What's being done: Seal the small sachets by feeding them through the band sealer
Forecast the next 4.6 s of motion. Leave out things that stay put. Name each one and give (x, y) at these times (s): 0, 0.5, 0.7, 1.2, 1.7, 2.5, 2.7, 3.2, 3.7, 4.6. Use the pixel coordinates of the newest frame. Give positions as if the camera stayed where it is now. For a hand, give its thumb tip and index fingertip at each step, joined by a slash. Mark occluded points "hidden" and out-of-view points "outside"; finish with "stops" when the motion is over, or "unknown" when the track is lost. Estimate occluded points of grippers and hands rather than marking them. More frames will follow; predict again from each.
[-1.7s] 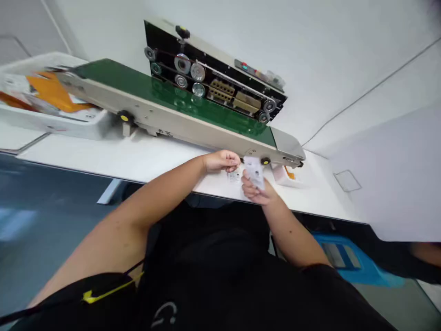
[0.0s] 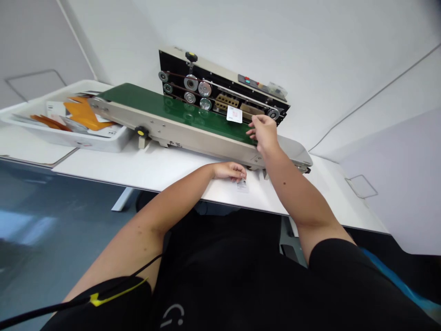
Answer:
small white sachet: (242, 186) (239, 187) (239, 186) (254, 181) (247, 180) (246, 183) (246, 182) (246, 185) (249, 190) (251, 188)
left hand: (247, 178)/(246, 180) (246, 171)/(243, 173) (246, 171)/(243, 172) (245, 184)/(245, 179) (246, 175)/(244, 173) (247, 170)/(239, 173) (245, 167)/(240, 172) (238, 175)/(238, 177) (234, 182)/(236, 185) (243, 181)/(239, 182)
right hand: (251, 115)/(252, 118) (233, 195)/(235, 179) (238, 190)/(235, 186) (264, 176)/(262, 182) (253, 179)/(252, 183) stops

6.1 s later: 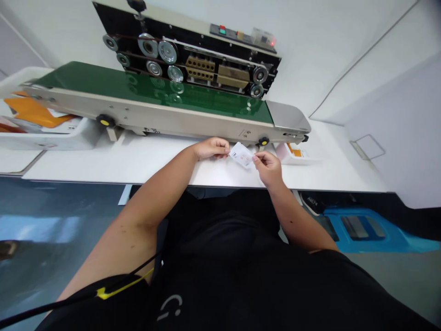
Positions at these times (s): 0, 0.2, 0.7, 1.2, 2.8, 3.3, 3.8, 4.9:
small white sachet: (242, 154) (276, 105) (266, 91) (243, 86) (163, 69) (163, 69) (163, 69) hidden
right hand: (252, 157)/(253, 159) (287, 107)/(290, 112) (270, 99)/(278, 95) (251, 97)/(256, 92) unknown

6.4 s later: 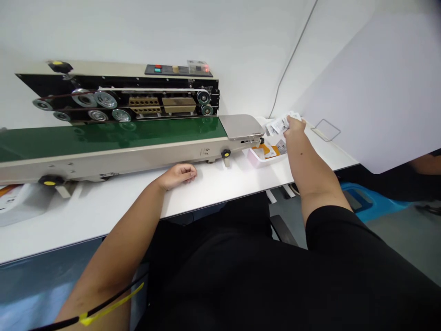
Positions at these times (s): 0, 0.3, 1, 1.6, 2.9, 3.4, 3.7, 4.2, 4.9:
bunch of white sachets: (283, 123) (282, 117) (217, 154) (206, 171) (201, 184) (201, 181) (203, 182) stops
left hand: (197, 175)/(194, 177) (198, 175)/(195, 178) (207, 185)/(205, 159) (202, 175)/(201, 166) (204, 181)/(204, 169) (207, 182)/(206, 168) (205, 177)/(205, 170) (201, 171)/(199, 172) (203, 173)/(202, 173)
right hand: (286, 119)/(298, 114) (281, 103)/(284, 103) (224, 142)/(234, 135) (212, 176)/(206, 164) (213, 182)/(203, 176) (216, 179)/(204, 169) (217, 173)/(210, 168) (216, 173)/(214, 169) (222, 172)/(215, 169)

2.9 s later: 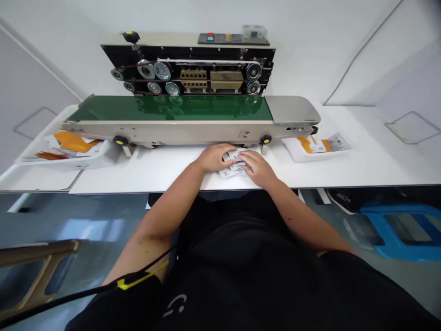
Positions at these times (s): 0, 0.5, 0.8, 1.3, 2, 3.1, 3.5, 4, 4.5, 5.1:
small white sachet: hidden hidden hidden (246, 152) (247, 154) (243, 153) (240, 154) (252, 84) (252, 82) (231, 84)
left hand: (235, 162)/(237, 150) (240, 163)/(240, 149) (239, 158)/(238, 151) (235, 151)/(232, 152) (236, 154)/(235, 153) (236, 150)/(236, 147) (237, 147)/(232, 147) (234, 152)/(234, 146) stops
right hand: (244, 165)/(235, 157) (248, 162)/(238, 149) (251, 156)/(244, 150) (250, 156)/(248, 151) (257, 156)/(250, 152) (253, 155)/(250, 153) (251, 156)/(249, 153) (284, 96)/(283, 97) (269, 94)/(277, 89) (253, 94)/(258, 88)

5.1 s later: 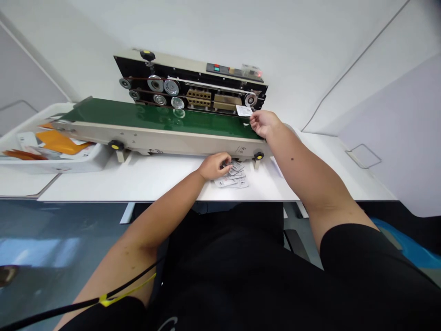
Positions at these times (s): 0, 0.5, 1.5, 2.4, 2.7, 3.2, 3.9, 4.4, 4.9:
small white sachet: (244, 111) (124, 106) (124, 106) (124, 106) (124, 106) (124, 106) hidden hidden hidden
left hand: (231, 167)/(230, 164) (232, 167)/(230, 165) (235, 181)/(237, 164) (230, 161)/(231, 161) (231, 163)/(231, 163) (232, 157)/(228, 157) (237, 166)/(233, 164) (234, 166)/(230, 165) (233, 166)/(233, 163)
right hand: (250, 117)/(255, 113) (237, 112)/(241, 113) (246, 177)/(246, 178) (248, 176)/(248, 171) (245, 177)/(245, 173) (246, 176)/(245, 175) (247, 172)/(247, 172) (250, 172)/(249, 169) (249, 174)/(249, 167)

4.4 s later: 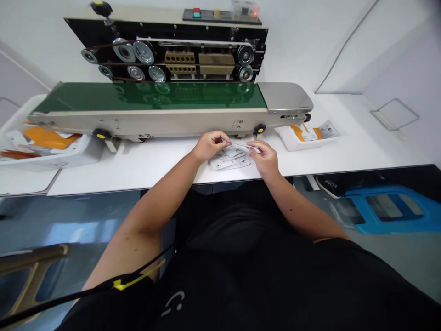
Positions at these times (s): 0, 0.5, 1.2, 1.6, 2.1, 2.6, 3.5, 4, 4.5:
small white sachet: (240, 145) (243, 146) (243, 141) (240, 144) (237, 145) (237, 145) (261, 72) (236, 73) (207, 72)
left hand: (231, 144)/(227, 143) (230, 144)/(229, 141) (232, 146)/(229, 141) (233, 146)/(231, 143) (233, 144)/(229, 143) (231, 143)/(230, 142) (226, 139)/(227, 131) (227, 140)/(228, 133) (229, 145)/(230, 140)
right hand: (249, 149)/(248, 145) (249, 151)/(248, 144) (248, 147)/(250, 140) (246, 147)/(244, 141) (241, 151)/(240, 144) (243, 150)/(240, 143) (268, 80)/(274, 76) (244, 79)/(245, 74) (243, 91)/(241, 91)

